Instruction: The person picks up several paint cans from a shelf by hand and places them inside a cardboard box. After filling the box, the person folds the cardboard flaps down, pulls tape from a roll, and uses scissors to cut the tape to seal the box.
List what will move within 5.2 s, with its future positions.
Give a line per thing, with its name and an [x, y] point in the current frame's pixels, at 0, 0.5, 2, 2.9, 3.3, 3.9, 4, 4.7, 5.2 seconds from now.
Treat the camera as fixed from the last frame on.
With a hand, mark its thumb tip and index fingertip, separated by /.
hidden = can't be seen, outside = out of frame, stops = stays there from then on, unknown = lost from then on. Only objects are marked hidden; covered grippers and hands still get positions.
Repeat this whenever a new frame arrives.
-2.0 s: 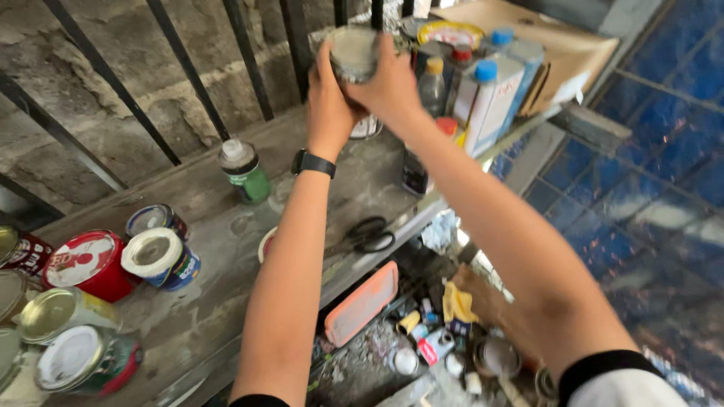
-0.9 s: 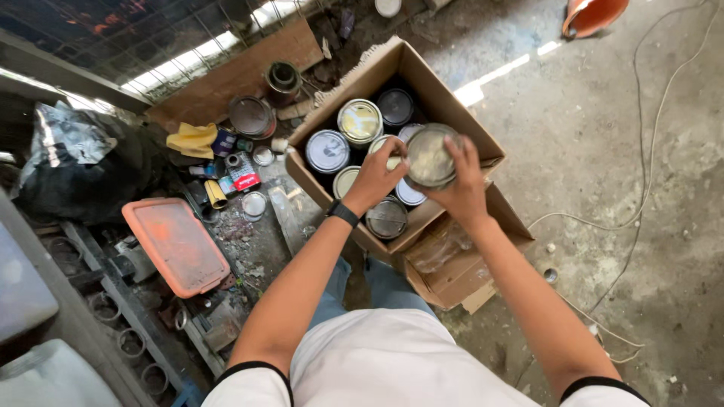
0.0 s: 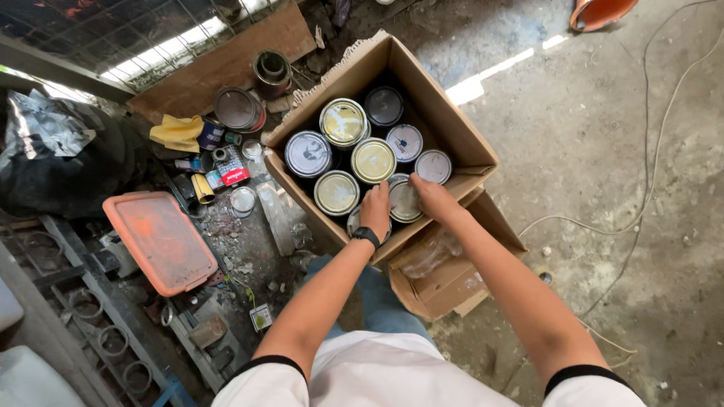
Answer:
paint can with dull grey-beige lid: [404, 198] [430, 203] stops
dark paint can with blue-purple lid: hidden hidden outside hidden hidden [500, 145] [493, 145] [466, 159] [482, 219]
left hand: [390, 200]/[386, 188] [358, 204]/[348, 192] outside unknown
right hand: [418, 204]/[413, 183] [385, 183]/[387, 161] outside unknown

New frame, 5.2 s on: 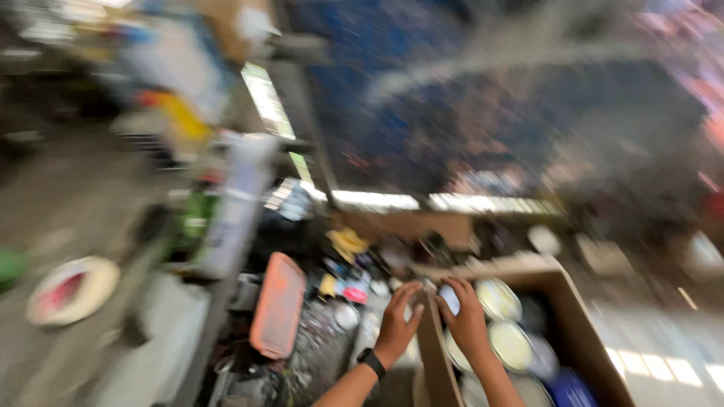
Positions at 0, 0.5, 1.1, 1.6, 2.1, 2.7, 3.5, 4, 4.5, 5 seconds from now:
black paint can with mottled yellow lid: [47, 84] [47, 84] [47, 84] [44, 73] [60, 85] [25, 103] [169, 108] [538, 247] [565, 290] [550, 267]
left hand: [420, 308]/[419, 288] [135, 219]/[107, 198] [64, 96]/outside [81, 88]/outside [88, 98]/[29, 88] [63, 114]/[20, 103] [196, 151]/[119, 81] [525, 291]/[505, 219] [551, 315]/[555, 262] [517, 279]/[519, 254]
right hand: [437, 299]/[444, 279] [182, 228]/[178, 176] [45, 108]/[80, 86] [60, 92]/[89, 78] [48, 98]/[92, 72] [32, 103]/[51, 85] [180, 154]/[205, 77] [516, 287]/[571, 238] [545, 310]/[588, 291] [554, 288]/[572, 272]

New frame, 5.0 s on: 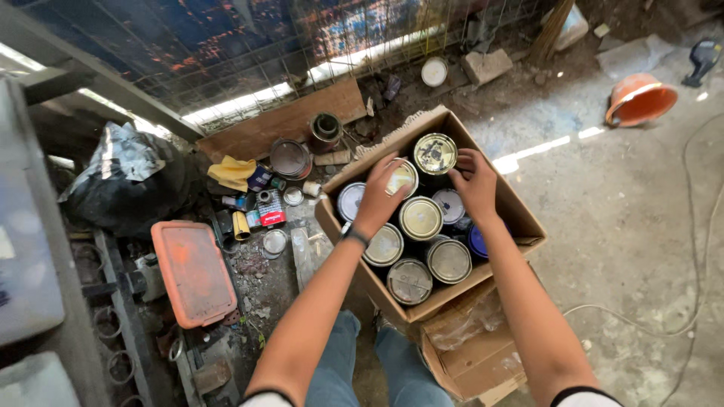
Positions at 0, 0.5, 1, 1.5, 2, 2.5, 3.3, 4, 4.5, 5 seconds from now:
blue paint can with dark grey lid: outside outside outside outside outside hidden [492, 244] [484, 197] [467, 194] [467, 194]
large cardboard box with a torn flap edge: [430, 217] [430, 217] [430, 217] [430, 217] [430, 217] [430, 217] [430, 217] [430, 217] [430, 217] [404, 186]
left hand: [406, 190]/[400, 161] [36, 346]/outside unknown
right hand: [445, 176]/[457, 152] [118, 293]/[73, 227] unknown

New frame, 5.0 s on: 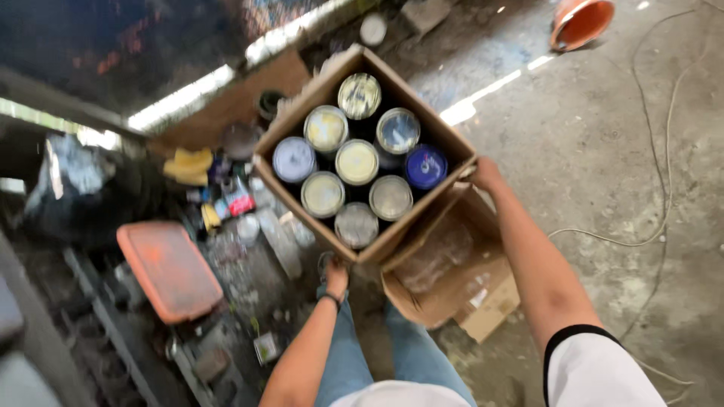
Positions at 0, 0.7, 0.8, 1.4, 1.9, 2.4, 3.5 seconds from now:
large cardboard box with a torn flap edge: [362, 156] [360, 176] [363, 177] [356, 182] [364, 183] [362, 180] [369, 175]
left hand: [347, 255]/[346, 253] [367, 272]/[346, 270] [359, 270]/[344, 266] [330, 231]/[311, 218] [357, 237]/[343, 219] [310, 281]/[335, 281] [392, 255]/[376, 227]
right hand: [459, 182]/[464, 165] [462, 184]/[470, 162] [469, 172]/[473, 162] [434, 153]/[438, 150] [469, 159]/[486, 167] [442, 171]/[491, 165] [444, 170]/[502, 167]

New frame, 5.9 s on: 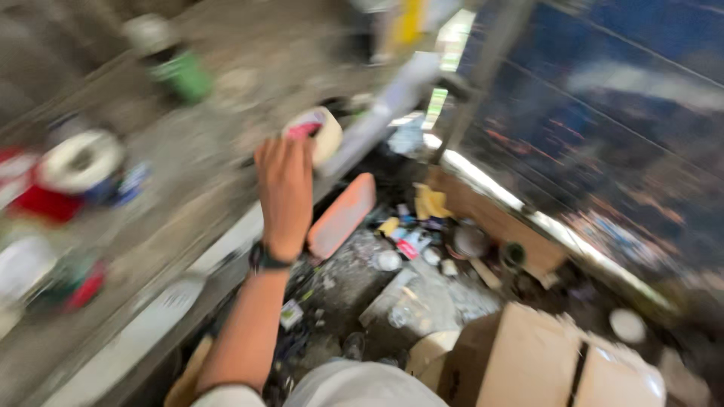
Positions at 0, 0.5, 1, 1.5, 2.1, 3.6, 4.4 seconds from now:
roll of masking tape with pink core: [312, 136] [612, 395] [587, 404] outside outside outside outside
left hand: [322, 160]/[322, 155] [581, 376]/[600, 379] [559, 387]/[582, 394] [602, 401]/[603, 395] [647, 406]/[648, 401] outside outside

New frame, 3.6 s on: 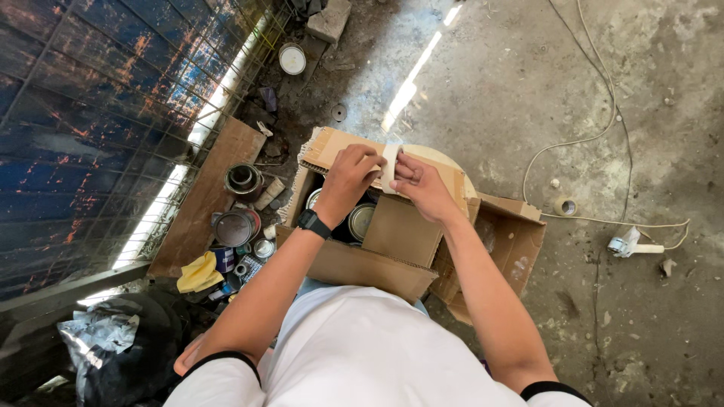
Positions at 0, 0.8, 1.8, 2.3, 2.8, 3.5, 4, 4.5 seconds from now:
roll of masking tape with pink core: [390, 167] [388, 161] [378, 156] [381, 152] [393, 146] [415, 156] [443, 159] [449, 200]
left hand: [376, 175]/[380, 165] [377, 172]/[375, 165] [370, 150]/[365, 145] [333, 117]/[331, 114] [356, 137]/[357, 121] [307, 134]/[310, 136] [256, 138]/[260, 139] [237, 140]/[240, 143]
right hand: [395, 185]/[395, 153] [388, 180]/[390, 147] [378, 169]/[380, 147] [379, 169]/[381, 156] [396, 165]/[389, 145] [413, 160]/[419, 166] [426, 164]/[443, 162] [436, 192]/[462, 207]

